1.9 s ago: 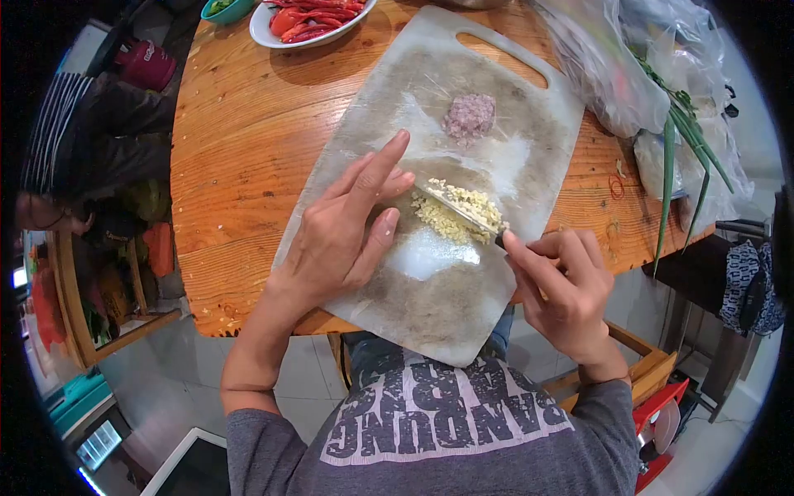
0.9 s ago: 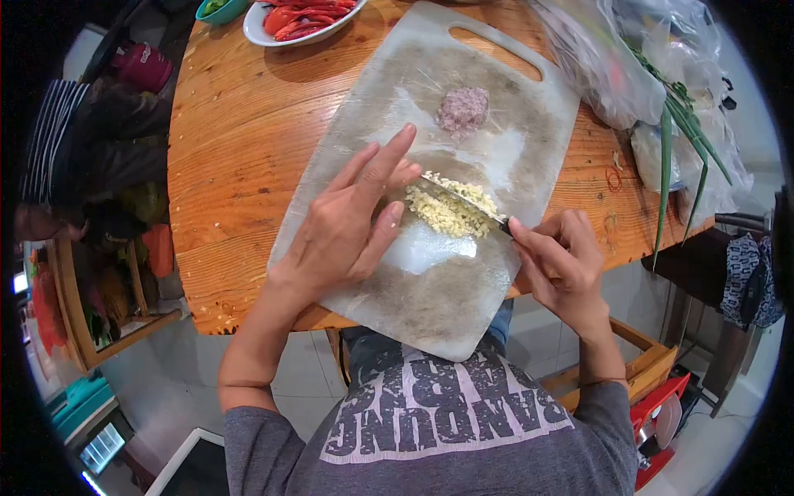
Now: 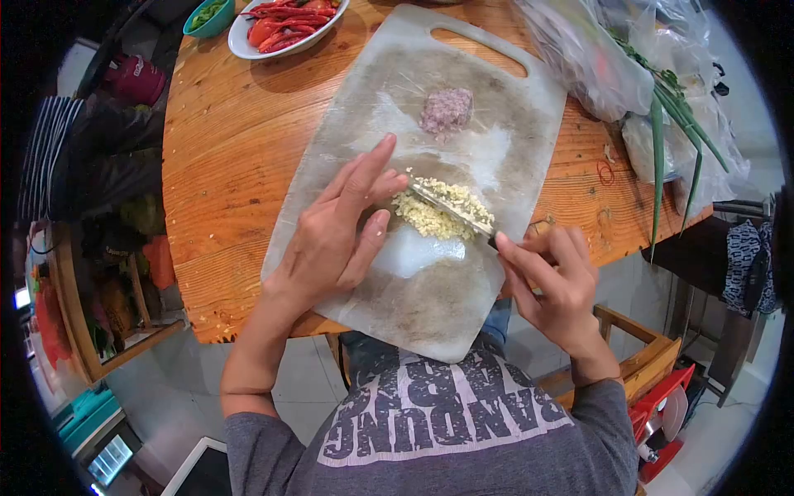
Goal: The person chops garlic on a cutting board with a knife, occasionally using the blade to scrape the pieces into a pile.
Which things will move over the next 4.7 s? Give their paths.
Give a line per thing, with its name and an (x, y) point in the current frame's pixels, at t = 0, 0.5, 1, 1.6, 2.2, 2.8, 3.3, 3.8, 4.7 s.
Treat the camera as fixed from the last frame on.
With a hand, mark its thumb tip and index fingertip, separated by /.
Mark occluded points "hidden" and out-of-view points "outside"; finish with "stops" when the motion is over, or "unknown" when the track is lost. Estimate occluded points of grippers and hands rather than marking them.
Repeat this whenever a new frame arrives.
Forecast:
black-handled kitchen knife: (476, 227) (481, 191) (495, 210) (502, 237) (482, 229) (454, 221) (442, 233) (428, 241) (439, 237)
left hand: (373, 212)/(384, 135) (368, 200)/(364, 119) (384, 226)/(401, 148) (420, 307)/(436, 256) (378, 279)/(388, 223) (350, 230)/(367, 170) (350, 230)/(368, 169) (333, 231)/(347, 178) (344, 232)/(364, 175)
right hand: (508, 261)/(498, 234) (525, 218)/(514, 194) (535, 239)/(529, 206) (542, 242)/(527, 218) (526, 249)/(510, 214) (493, 249)/(477, 222) (486, 264)/(466, 232) (472, 273)/(451, 245) (488, 280)/(460, 247)

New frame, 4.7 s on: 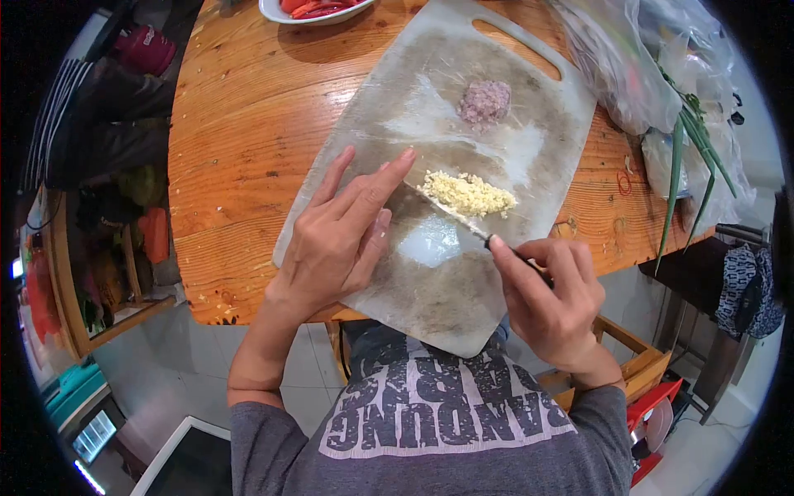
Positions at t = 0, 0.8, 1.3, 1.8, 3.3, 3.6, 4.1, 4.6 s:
black-handled kitchen knife: (471, 228) (464, 224) (461, 227) (481, 219) (481, 227) (485, 215) stops
left hand: (374, 214)/(405, 156) (378, 208)/(407, 144) (377, 206)/(405, 142) (384, 213)/(417, 160) (381, 218)/(417, 166) (390, 217)/(421, 163) (396, 220)/(422, 164) (396, 230)/(427, 167)
right hand: (514, 276)/(495, 240) (509, 268)/(491, 236) (498, 270)/(482, 235) (518, 257)/(504, 223) (519, 265)/(504, 236) (518, 244)/(508, 215) stops

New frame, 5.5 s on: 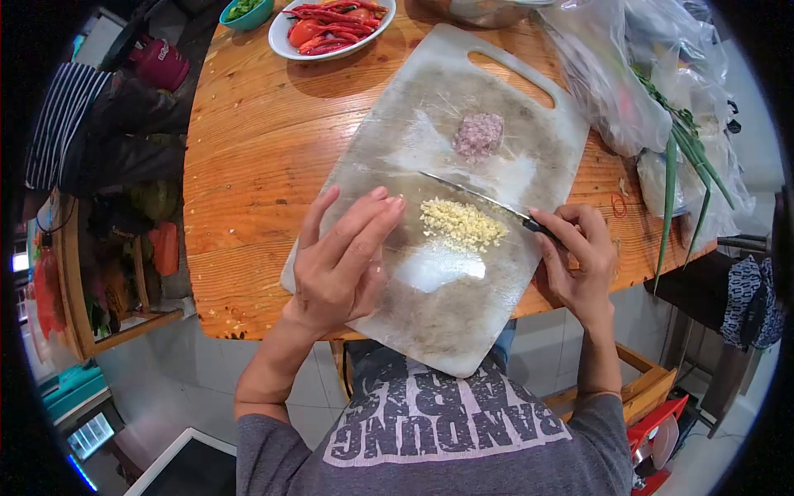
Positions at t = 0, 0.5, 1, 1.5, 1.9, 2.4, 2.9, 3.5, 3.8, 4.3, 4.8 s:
black-handled kitchen knife: (504, 208) (511, 224) (504, 246) (484, 225) (487, 225) (487, 226) (489, 226) (496, 215) (485, 218) (485, 218) (479, 214)
left hand: (362, 248)/(396, 200) (357, 234)/(386, 201) (362, 234)/(389, 207) (360, 241)/(388, 210) (360, 251)/(392, 221) (362, 250)/(393, 224) (361, 247)/(396, 224) (381, 247)/(411, 213) (463, 304)/(496, 249) (486, 309)/(499, 240) (494, 315)/(509, 240)
right hand: (541, 238)/(538, 211) (556, 248)/(546, 219) (543, 263)/(532, 238) (522, 245)/(520, 218) (520, 244)/(521, 217) (519, 244)/(524, 215) (519, 242)/(524, 214) (525, 238)/(530, 215) (524, 240)/(518, 217) (530, 243)/(519, 224) (530, 248)/(519, 228)

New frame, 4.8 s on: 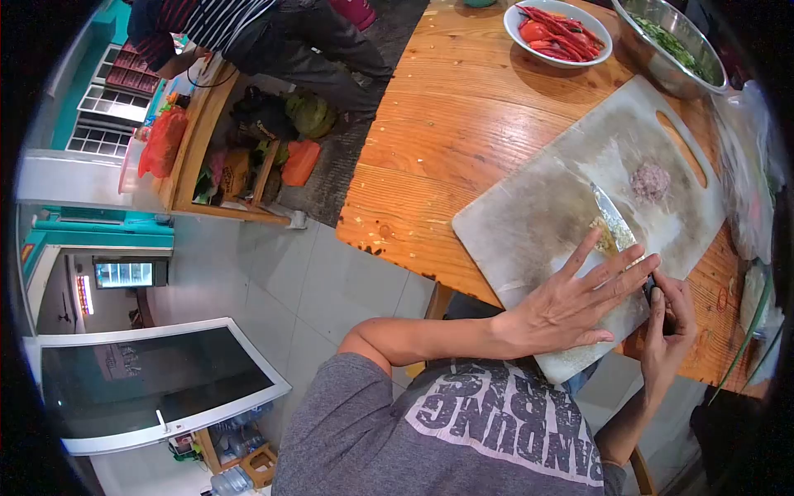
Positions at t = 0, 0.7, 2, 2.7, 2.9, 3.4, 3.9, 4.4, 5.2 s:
black-handled kitchen knife: (630, 247) (639, 275) (666, 292) (665, 294) (665, 303) (639, 282) (631, 280) (638, 278) (667, 319)
left hand: (602, 341)/(648, 275) (601, 330)/(648, 258) (614, 257)/(615, 251) (616, 252)/(623, 242) (591, 246)/(613, 236) (587, 313)/(640, 295) (603, 317)/(645, 277) (602, 301)/(640, 271) (600, 294)/(627, 252)
right hand: (655, 293)/(654, 272) (653, 309)/(659, 287) (676, 335)/(684, 311) (675, 333)/(682, 314) (668, 335)/(682, 317) (652, 326)/(659, 308) (648, 311)/(651, 303) (656, 309)/(659, 309) (681, 356)/(683, 341)

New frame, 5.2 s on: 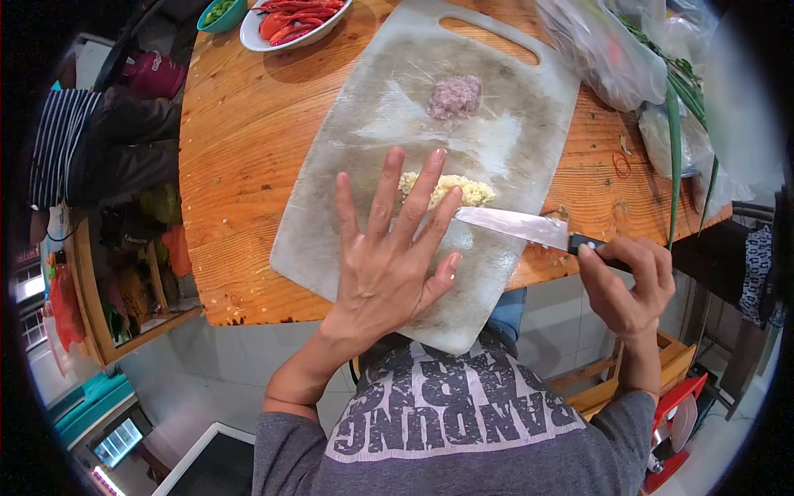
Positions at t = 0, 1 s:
black-handled kitchen knife: (550, 233) (466, 225)
left hand: (447, 252)/(455, 192) (456, 274)/(445, 198)
right hand: (593, 258)/(582, 249) (518, 242)/(503, 235)

